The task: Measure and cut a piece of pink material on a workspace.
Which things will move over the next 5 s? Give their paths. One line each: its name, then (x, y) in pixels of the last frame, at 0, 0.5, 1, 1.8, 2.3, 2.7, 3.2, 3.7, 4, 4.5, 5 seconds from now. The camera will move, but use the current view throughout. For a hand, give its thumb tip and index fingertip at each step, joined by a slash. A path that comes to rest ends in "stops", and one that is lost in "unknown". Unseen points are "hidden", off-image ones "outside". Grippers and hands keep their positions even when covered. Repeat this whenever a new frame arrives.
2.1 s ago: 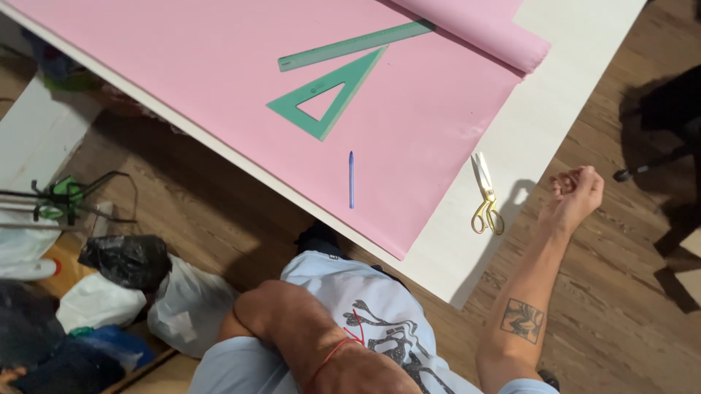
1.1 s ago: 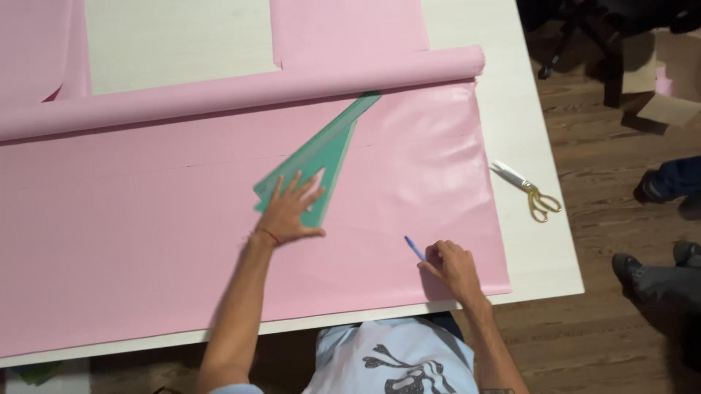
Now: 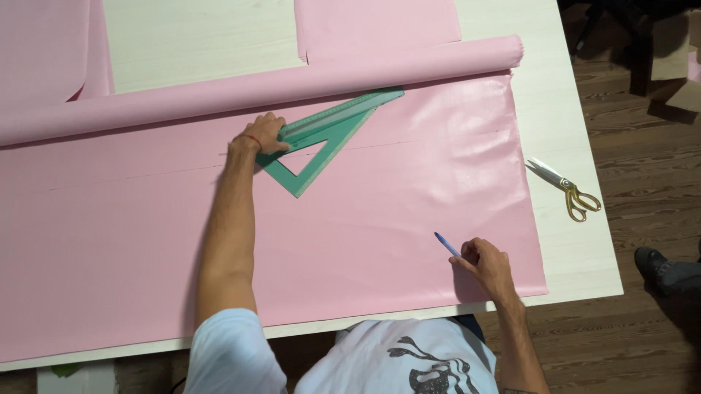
green straight ruler: (334, 114) (339, 146) (335, 118) (337, 128) (453, 184) (445, 168) (495, 150) (523, 135) (522, 133) (496, 140) (415, 142)
green triangular set square: (310, 151) (304, 134) (302, 115) stops
blue ballpoint pen: (452, 250) (452, 245) (452, 244) (460, 261) (593, 213) (601, 179) (563, 162) (586, 150) (584, 149) (586, 125) (375, 141)
gold-handled scissors: (567, 187) (567, 187) (567, 187) (567, 187) (567, 187) (561, 183) (566, 145) stops
left hand: (287, 154)/(279, 135) (297, 175)/(281, 158) (295, 144)/(281, 129) (307, 147)/(283, 132) (395, 187)/(369, 173) (380, 199)/(366, 178) (392, 209)/(380, 182) (396, 215)/(384, 187) (396, 214)/(384, 187) (412, 225)/(392, 189) (416, 230)/(400, 193)
right hand: (450, 261)/(466, 257) (450, 261)/(466, 256) (452, 253)/(466, 251) (455, 261)/(469, 260) (555, 215)/(553, 224) (548, 199)/(566, 190) (496, 187)/(509, 178) (499, 194)/(511, 182) (498, 194)/(511, 183) (543, 155)/(529, 168) (382, 169)/(391, 165)

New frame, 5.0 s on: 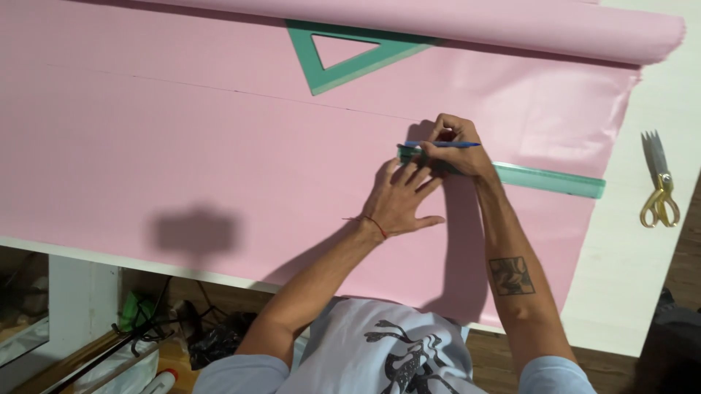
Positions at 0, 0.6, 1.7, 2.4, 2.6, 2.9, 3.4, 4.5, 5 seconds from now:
blue ballpoint pen: (442, 144) (500, 55) (448, 150) (446, 147) (445, 146) (445, 147) (476, 123) (475, 123) (437, 148)
right hand: (425, 144)/(437, 141) (504, 117)/(486, 111) (417, 149)/(430, 145) (416, 148)/(430, 145) (417, 148)/(429, 145) (416, 148)/(428, 146) (445, 119)/(459, 123) (444, 119)/(457, 123) (410, 149)/(423, 146)

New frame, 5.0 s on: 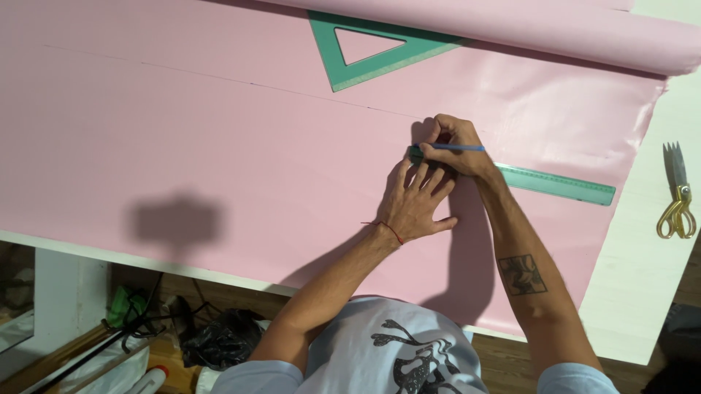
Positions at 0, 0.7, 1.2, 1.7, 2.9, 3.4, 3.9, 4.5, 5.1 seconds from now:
green straight ruler: (510, 176) (509, 176) (518, 184) (477, 262) (470, 236) (473, 237) (523, 260) stops
blue ballpoint pen: (450, 147) (449, 145) (494, 147) (548, 308) (552, 293) (599, 290) (468, 221) (465, 226) (468, 219)
left hand: (457, 223)/(448, 180) (456, 222)/(448, 180) (463, 229)/(454, 183) (445, 309)/(437, 259) (412, 254)/(412, 234) (418, 258)/(419, 236) (460, 280)/(453, 258) stops
right hand: (422, 146)/(436, 144) (423, 146)/(436, 142) (460, 141)/(474, 143) (561, 286)/(558, 273) (540, 268)/(561, 260) (602, 280)/(575, 265) (445, 227)/(454, 223) (438, 226)/(454, 225) (440, 217)/(454, 218)

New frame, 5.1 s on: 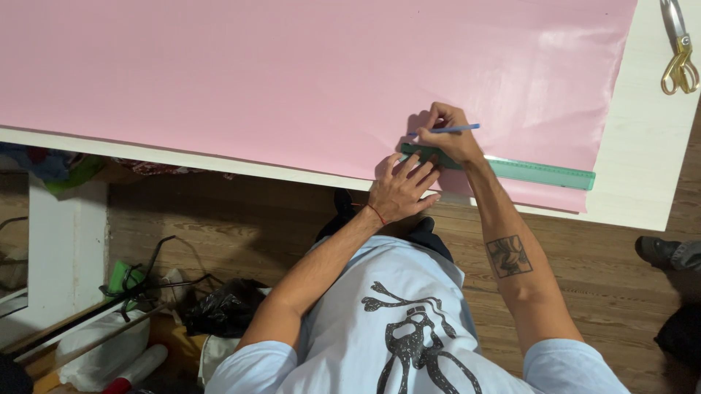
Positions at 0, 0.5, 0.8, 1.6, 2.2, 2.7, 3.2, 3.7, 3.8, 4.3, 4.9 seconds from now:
green straight ruler: (497, 167) (492, 163) (491, 162) (489, 164) (489, 165) (489, 163) (412, 167) (396, 121) (402, 119) (398, 101) (400, 109)
blue ballpoint pen: (444, 130) (466, 108) (466, 109) (434, 132) (433, 133) (433, 132) (451, 120) (482, 131) (495, 145) (505, 172) (492, 178)
left hand: (438, 196)/(435, 170) (437, 193)/(430, 163) (437, 193)/(430, 162) (437, 193)/(426, 168) (437, 192)/(426, 168) (437, 193)/(426, 168) (391, 187)/(371, 152) (386, 132)/(380, 59) (402, 135)/(397, 59) (394, 139)/(402, 54) (394, 150)/(403, 65)
right hand: (416, 132)/(430, 131) (442, 100)/(457, 105) (441, 99)/(456, 105) (409, 135)/(423, 133) (406, 135)/(420, 134) (407, 134)/(420, 133) (426, 117)/(436, 119) (455, 125)/(464, 130) (472, 134)/(478, 140) (484, 160)/(493, 165) (471, 168)/(481, 173)

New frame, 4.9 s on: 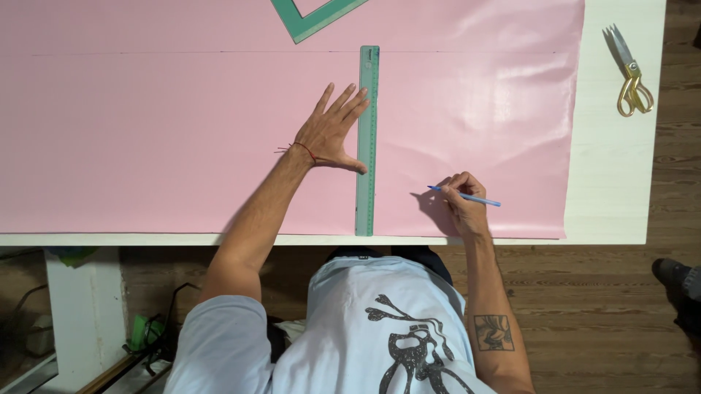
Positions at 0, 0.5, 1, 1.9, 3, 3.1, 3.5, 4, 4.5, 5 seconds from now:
green straight ruler: (367, 140) (367, 138) (368, 141) (368, 141) (293, 142) (296, 144) (297, 112) (298, 98) (300, 96) (306, 98)
blue ballpoint pen: (464, 195) (463, 192) (437, 138) (400, 102) (451, 212) (425, 200) (409, 140) (410, 132) (412, 130) (418, 131)
left hand: (366, 179)/(364, 99) (366, 178)/(364, 98) (367, 179)/(365, 100) (368, 178)/(366, 103) (282, 174)/(255, 144) (286, 175)/(260, 145) (283, 148)/(262, 120) (286, 142)/(259, 105) (288, 142)/(261, 105) (294, 146)/(266, 104)
right hand: (443, 187)/(453, 190) (442, 184)/(453, 188) (426, 126)/(429, 128) (390, 95)/(394, 96) (441, 205)/(435, 192) (420, 196)/(411, 179) (399, 143)/(390, 119) (394, 132)/(392, 107) (396, 131)/(393, 106) (401, 128)/(397, 105)

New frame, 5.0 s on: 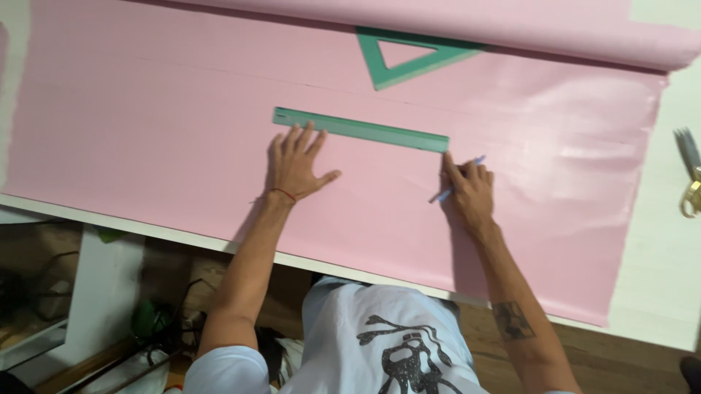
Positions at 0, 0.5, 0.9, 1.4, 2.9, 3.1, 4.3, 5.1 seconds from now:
green straight ruler: (360, 129) (400, 129) (407, 122) (416, 120) (421, 125) (414, 123) stops
blue ballpoint pen: (461, 180) (477, 150) (380, 94) (363, 87) (377, 77) (381, 71) (378, 78) (359, 93)
left hand: (338, 170)/(320, 128) (370, 178)/(357, 133) (368, 174)/(358, 130) (373, 173)/(365, 129) (376, 179)/(373, 133) (376, 172)/(368, 123) (377, 173)/(367, 125) (377, 170)/(366, 132)
right hand: (444, 173)/(445, 151) (467, 135)/(469, 120) (355, 93)/(363, 88) (340, 95)/(349, 92) (353, 79)/(361, 78) (358, 69)/(367, 71) (355, 79)/(362, 78) (336, 96)/(345, 94)

